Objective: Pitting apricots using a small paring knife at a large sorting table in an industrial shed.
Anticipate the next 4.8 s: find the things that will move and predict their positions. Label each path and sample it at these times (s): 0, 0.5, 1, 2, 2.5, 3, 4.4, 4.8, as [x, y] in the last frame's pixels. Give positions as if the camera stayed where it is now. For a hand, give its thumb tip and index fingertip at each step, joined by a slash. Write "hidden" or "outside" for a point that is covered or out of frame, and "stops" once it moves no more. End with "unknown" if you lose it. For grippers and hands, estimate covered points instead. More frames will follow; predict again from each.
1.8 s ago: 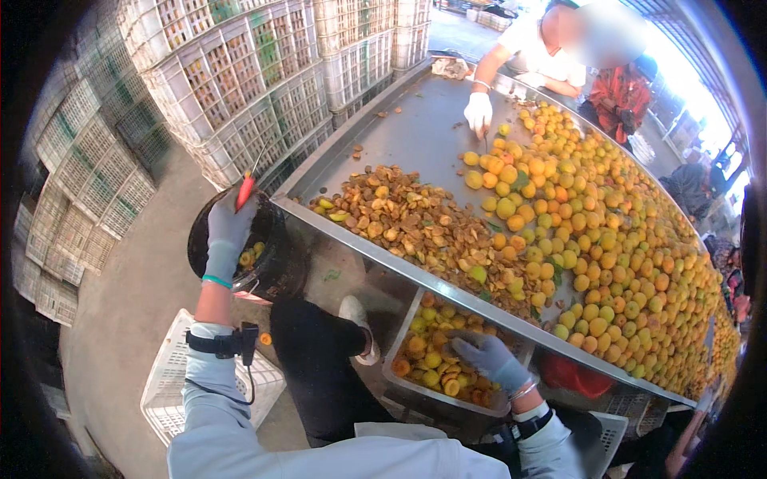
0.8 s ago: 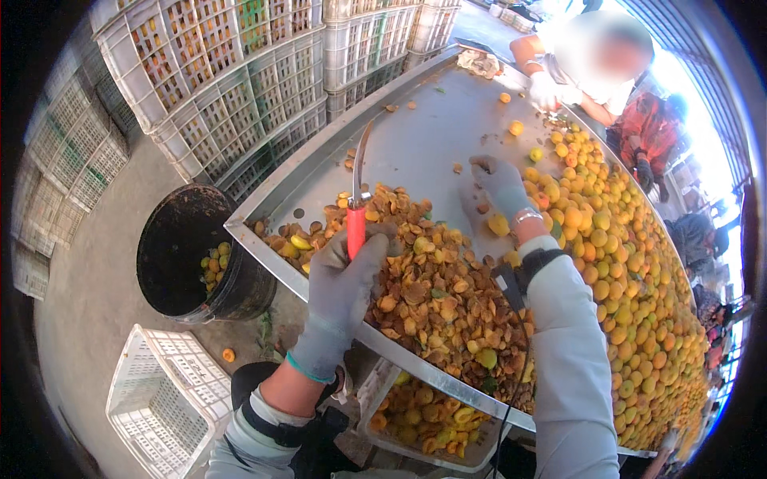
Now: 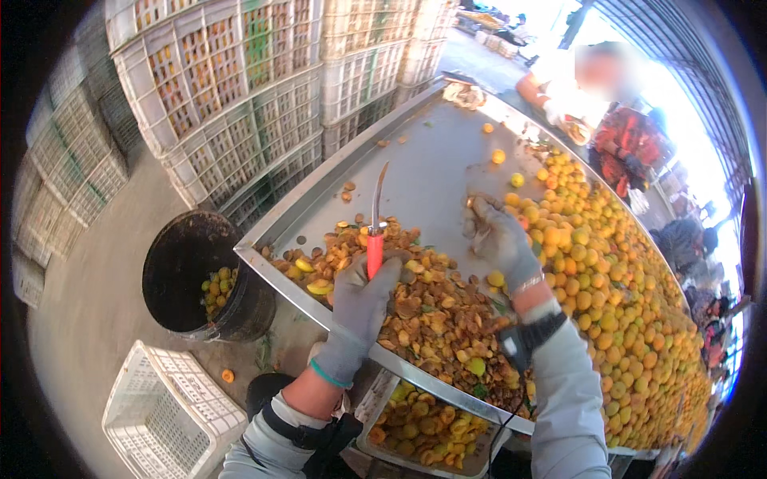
red-handled paring knife: [375, 234] [442, 240] [453, 228] [453, 232] [455, 237] [455, 238] [597, 368] [598, 363]
left hand: [396, 263]/[399, 258] [454, 273]/[457, 270] [468, 263]/[471, 261] [468, 266]/[471, 263] [470, 271]/[472, 270] [470, 273]/[472, 270] [577, 407]/[572, 376] [600, 462]/[605, 474]
right hand: [479, 202]/[468, 195] outside outside outside [591, 325]/[583, 317] [506, 289]/[505, 267] [600, 358]/[588, 348] [611, 369]/[611, 350]

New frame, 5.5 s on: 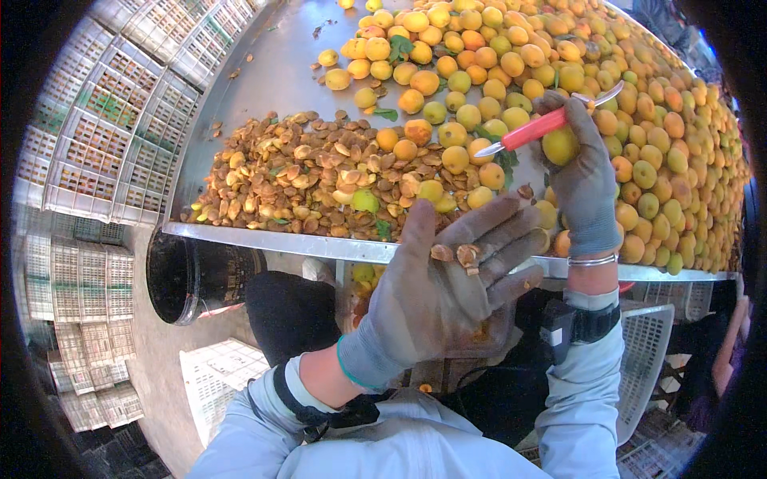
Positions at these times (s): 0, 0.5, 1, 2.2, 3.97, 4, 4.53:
red-handled paring knife: [549, 122] [554, 122] [576, 123] [584, 131] hidden hidden hidden
yellow-green apricot: [560, 145] [565, 145] [585, 146] [592, 154] hidden hidden hidden
brown apricot pit with white kernel: [457, 254] [431, 209] [445, 206] [533, 281] hidden hidden hidden
left hand: [420, 198]/[516, 202] [393, 173]/[448, 169] [447, 214]/[459, 161] [518, 281]/[533, 241] [566, 443]/[572, 429] [544, 430]/[546, 413] [568, 477]/[570, 459]
right hand: [583, 119]/[552, 98] [585, 114]/[556, 98] [608, 121]/[584, 101] [612, 124]/[587, 108] [606, 130]/[587, 123] [605, 131]/[586, 123] [598, 131]/[578, 125]

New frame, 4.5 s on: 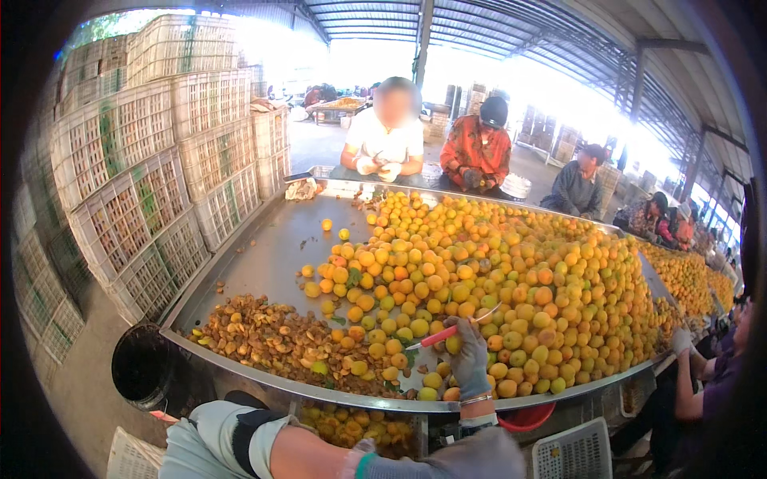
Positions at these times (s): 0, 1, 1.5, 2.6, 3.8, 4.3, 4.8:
red-handled paring knife: hidden [388, 307] [366, 339] [395, 348] [393, 355] [396, 360] [391, 368]
yellow-green apricot: hidden [397, 337] [403, 329] [418, 332] [414, 334] [416, 338] [415, 346]
left hand: outside/[449, 473] [376, 339]/[375, 318] [366, 357]/[368, 354] [391, 354]/[394, 365] [389, 360]/[391, 374] [393, 366]/[392, 371] [385, 377]/[387, 368]
right hand: [465, 322]/[454, 322] [394, 332]/[393, 320] [434, 313]/[396, 315] [449, 312]/[421, 309] [424, 314]/[406, 307] [449, 313]/[407, 315] [421, 344]/[403, 334]

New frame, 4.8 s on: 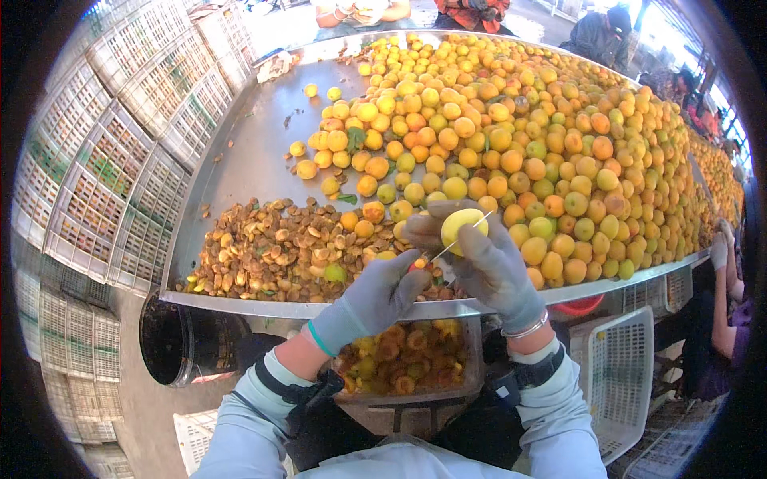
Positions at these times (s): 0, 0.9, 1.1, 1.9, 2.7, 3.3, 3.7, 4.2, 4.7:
red-handled paring knife: [428, 261] [427, 258] [423, 259] [416, 249] [374, 228] [363, 217] [376, 224] [441, 256] [537, 305]
yellow-green apricot: [464, 231] [454, 233] [457, 235] [441, 235] [468, 394] [472, 429] [503, 422] [563, 402] [577, 383]
left hand: [422, 276]/[422, 259] [423, 271]/[421, 262] [422, 277]/[420, 269] [411, 270]/[408, 280] [379, 237]/[384, 257] [367, 223]/[367, 244] [380, 228]/[374, 246] [358, 222]/[358, 238] [539, 357]/[519, 316]
right hand: [471, 226]/[439, 211] [471, 220]/[437, 198] [447, 243]/[442, 208] [419, 252]/[435, 220] [674, 376]/[683, 352] [487, 421]/[495, 415] [465, 427]/[477, 420] [562, 393]/[549, 386] [619, 337]/[549, 299]

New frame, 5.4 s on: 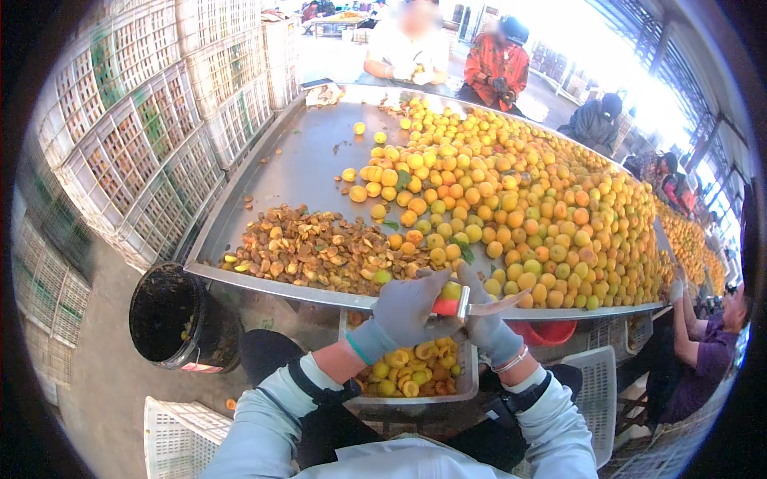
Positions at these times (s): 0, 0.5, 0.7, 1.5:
red-handled paring knife: [461, 309] [406, 241] [415, 238] [420, 244]
yellow-green apricot: [449, 295] [413, 254] [420, 254] [429, 258]
left hand: [457, 319]/[450, 273] [422, 261]/[415, 251] [423, 260]/[417, 244] [421, 265]/[416, 252]
right hand: [452, 297]/[445, 270] [426, 260]/[428, 233] [431, 255]/[431, 235] [442, 252]/[422, 245]

